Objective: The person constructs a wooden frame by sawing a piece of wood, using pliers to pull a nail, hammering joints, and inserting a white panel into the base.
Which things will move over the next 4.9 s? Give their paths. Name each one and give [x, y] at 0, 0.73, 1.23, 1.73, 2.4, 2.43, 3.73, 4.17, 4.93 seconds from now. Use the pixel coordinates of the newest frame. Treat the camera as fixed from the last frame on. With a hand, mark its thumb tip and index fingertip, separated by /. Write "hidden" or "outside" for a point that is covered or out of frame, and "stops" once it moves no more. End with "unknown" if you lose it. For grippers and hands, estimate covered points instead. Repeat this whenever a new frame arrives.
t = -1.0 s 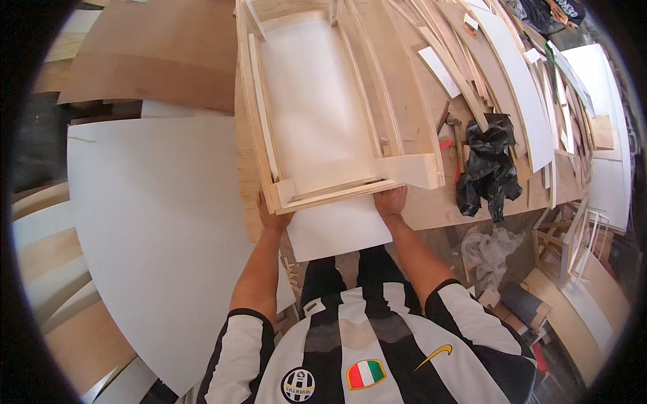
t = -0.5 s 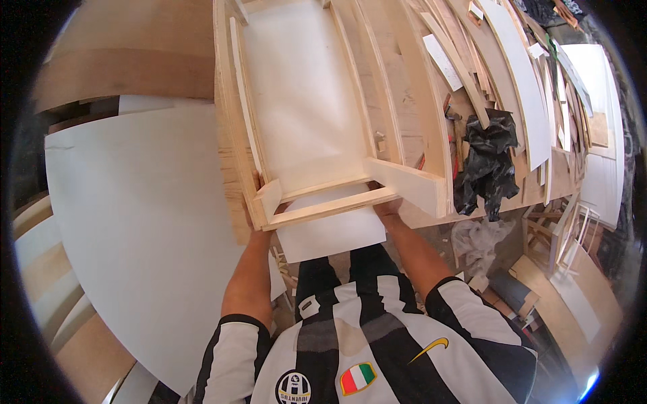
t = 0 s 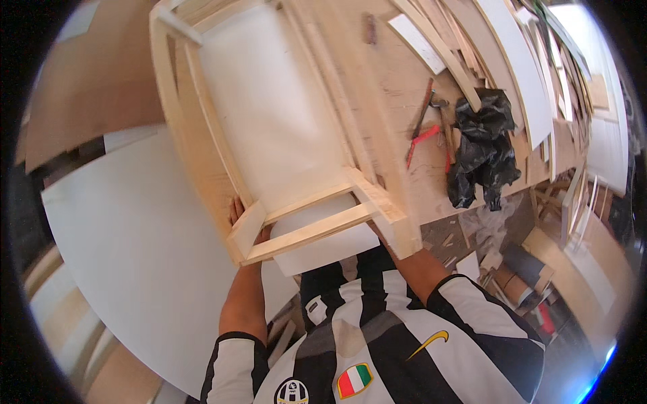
light wooden frame: [288, 126] [261, 119] [260, 122] [251, 123] [249, 125] [249, 125] [286, 121] [300, 118] [295, 104]
right hand: [356, 191]/[358, 178] [354, 191]/[353, 172] [354, 190]/[350, 170] [350, 192]/[350, 171] [351, 192]/[350, 170] [351, 192]/[350, 170] [352, 184]/[355, 170] [356, 178]/[365, 164] [354, 184]/[361, 167]

